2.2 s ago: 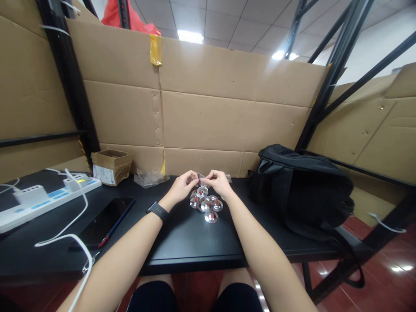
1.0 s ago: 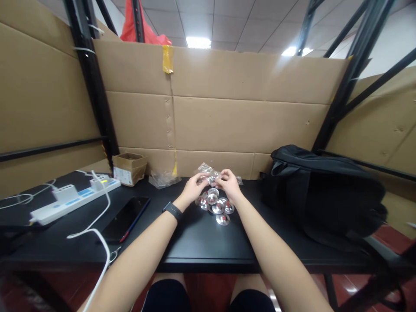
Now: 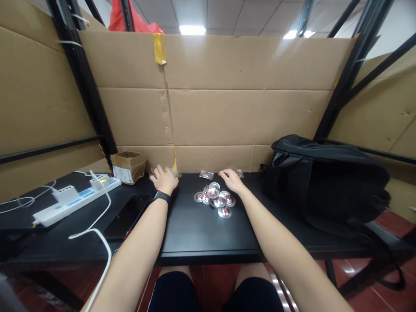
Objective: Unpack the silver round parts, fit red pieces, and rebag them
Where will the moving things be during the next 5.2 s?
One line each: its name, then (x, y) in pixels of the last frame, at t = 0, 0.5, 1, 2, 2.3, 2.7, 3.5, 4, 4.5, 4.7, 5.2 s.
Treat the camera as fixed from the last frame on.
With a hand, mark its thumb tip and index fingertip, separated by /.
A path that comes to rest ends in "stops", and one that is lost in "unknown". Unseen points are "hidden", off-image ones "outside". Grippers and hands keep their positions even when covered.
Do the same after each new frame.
small clear plastic bag: (206, 175) (204, 173) (209, 173) (221, 172) (221, 163) (213, 173) (172, 174) (165, 174) (166, 175) (164, 175) (162, 176)
small clear plastic bag: (240, 173) (240, 173) (240, 173) (240, 173) (240, 173) (240, 173) (234, 174) (235, 174) (232, 183) stops
left hand: (176, 178)/(167, 168) (188, 176)/(191, 171) (206, 176)/(207, 169) (206, 187)/(212, 187) (215, 183)/(214, 177) (202, 176)/(204, 170) (172, 180)/(168, 178) (170, 179)/(161, 176) (168, 182)/(165, 175) (167, 183)/(164, 178) (163, 181)/(159, 180)
right hand: (220, 173)/(218, 176) (205, 178)/(205, 176) (213, 171)/(211, 172) (227, 165)/(225, 165) (226, 165)/(232, 163) (216, 182)/(216, 171) (236, 178)/(235, 171) (233, 182)/(231, 178) (234, 186)/(229, 178) (234, 187)/(231, 179) (233, 187)/(233, 180)

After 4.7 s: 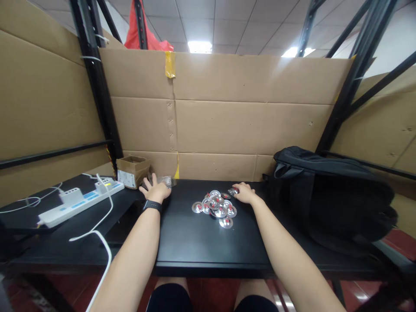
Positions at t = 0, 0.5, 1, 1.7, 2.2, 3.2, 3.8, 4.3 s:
small clear plastic bag: (233, 191) (234, 191) (234, 190) (233, 191) (234, 192) (214, 187) (213, 187) (221, 184)
left hand: (169, 189)/(166, 184) (165, 187)/(162, 185) (171, 183)/(175, 174) (169, 190)/(168, 182) (171, 185)/(169, 176) (213, 182)/(214, 185) (210, 183)/(212, 187) (209, 190)/(210, 194)
right hand: (235, 196)/(233, 187) (235, 195)/(235, 188) (234, 195)/(234, 189) (235, 195)/(234, 189) (237, 199)/(235, 188) (218, 185)/(215, 183) (218, 190)/(217, 183) (226, 179)/(226, 181)

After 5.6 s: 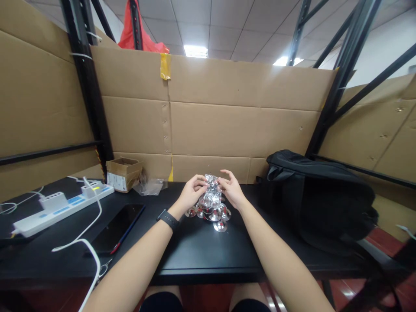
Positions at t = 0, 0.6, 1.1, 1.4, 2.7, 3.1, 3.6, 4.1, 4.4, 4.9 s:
small clear plastic bag: (212, 188) (210, 184) (209, 184) (206, 186) (155, 184) hidden hidden hidden hidden hidden
silver round disc: hidden hidden hidden hidden hidden hidden hidden (203, 198) (203, 197) (207, 189)
left hand: (208, 187)/(207, 182) (207, 190)/(209, 185) (206, 190)/(202, 172) (204, 190)/(199, 173) (139, 170)/(137, 162) (151, 169)/(151, 163) (202, 203)/(204, 205) (203, 191)/(205, 195) (204, 189)/(206, 191) (206, 189)/(207, 186)
right hand: (219, 180)/(221, 171) (211, 191)/(208, 185) (214, 187)/(215, 172) (213, 190)/(214, 175) (157, 189)/(158, 180) (175, 179)/(176, 175) (212, 200)/(210, 193) (203, 204)/(204, 197) (205, 198)/(206, 196) (212, 182)/(214, 187)

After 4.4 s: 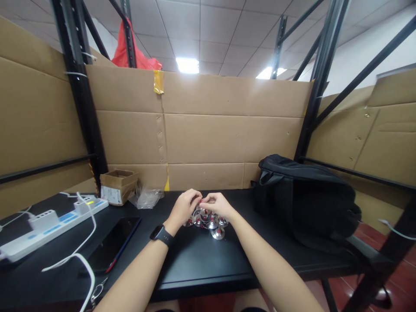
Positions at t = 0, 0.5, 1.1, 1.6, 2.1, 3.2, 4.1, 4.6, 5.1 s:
silver round disc: (198, 205) (203, 197) (205, 195) (229, 199) (231, 201) hidden hidden hidden hidden
silver round disc: hidden hidden hidden hidden (204, 207) (213, 195) (230, 198) stops
small red piece: hidden hidden hidden hidden (202, 211) (192, 194) (184, 204) stops
left hand: (200, 198)/(202, 200) (201, 198)/(203, 195) (198, 195)/(198, 196) (177, 205)/(177, 207) (202, 212)/(206, 211) (189, 195)/(188, 197) (210, 214)/(214, 215) (206, 205)/(207, 206) (202, 198)/(201, 196)
right hand: (201, 207)/(202, 205) (207, 190)/(209, 194) (210, 193)/(209, 195) (229, 203)/(228, 199) (207, 218)/(204, 210) (207, 202)/(209, 191) (230, 198)/(229, 194) (212, 201)/(210, 195) (203, 207)/(201, 193)

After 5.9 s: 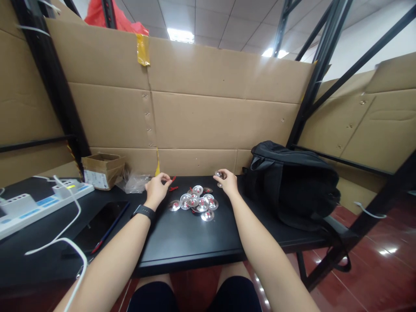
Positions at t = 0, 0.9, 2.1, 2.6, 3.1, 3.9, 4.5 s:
silver round disc: (218, 176) hidden (221, 185) (221, 185) hidden hidden hidden
silver round disc: (174, 205) (175, 206) (193, 184) (193, 181) (209, 176) (221, 184) (221, 185)
small red piece: (173, 179) (175, 187) hidden hidden hidden hidden hidden
small red piece: (174, 205) (175, 205) (190, 182) (190, 182) (183, 181) hidden hidden
left hand: (171, 180)/(169, 180) (176, 207)/(176, 205) (191, 183)/(191, 183) (189, 184)/(190, 185) (179, 182)/(179, 183) (188, 208)/(189, 202) (191, 196)/(190, 196)
right hand: (214, 177)/(218, 173) (217, 184)/(216, 178) (189, 192)/(186, 184) (190, 188)/(189, 182) (205, 180)/(206, 177) (218, 187)/(221, 183) (199, 192)/(197, 185)

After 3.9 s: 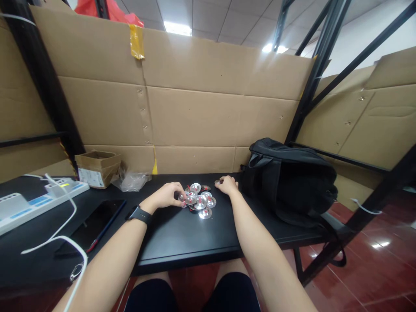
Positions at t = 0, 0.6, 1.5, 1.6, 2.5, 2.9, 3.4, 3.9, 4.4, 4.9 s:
silver round disc: (183, 198) (183, 196) (192, 184) (193, 183) (217, 181) stops
silver round disc: hidden hidden hidden hidden (183, 197) (185, 195) (184, 197) (191, 187) (192, 181) (195, 179)
small red piece: hidden (187, 194) (187, 182) (187, 182) (173, 186) hidden hidden hidden hidden hidden
left hand: (185, 205)/(186, 199) (188, 194)/(188, 194) (187, 185)/(188, 186) (185, 183)/(186, 185) (171, 185)/(168, 190) (189, 196)/(192, 195) (187, 188)/(186, 192) (187, 183)/(188, 185) (183, 177)/(184, 177) (183, 178)/(184, 178)
right hand: (216, 184)/(219, 181) (196, 190)/(194, 182) (186, 193)/(186, 181) (187, 191)/(187, 179) (216, 182)/(216, 180) (217, 182)/(217, 181) (202, 184)/(199, 179) (189, 196)/(188, 185) (189, 190)/(189, 178) (193, 187)/(192, 178)

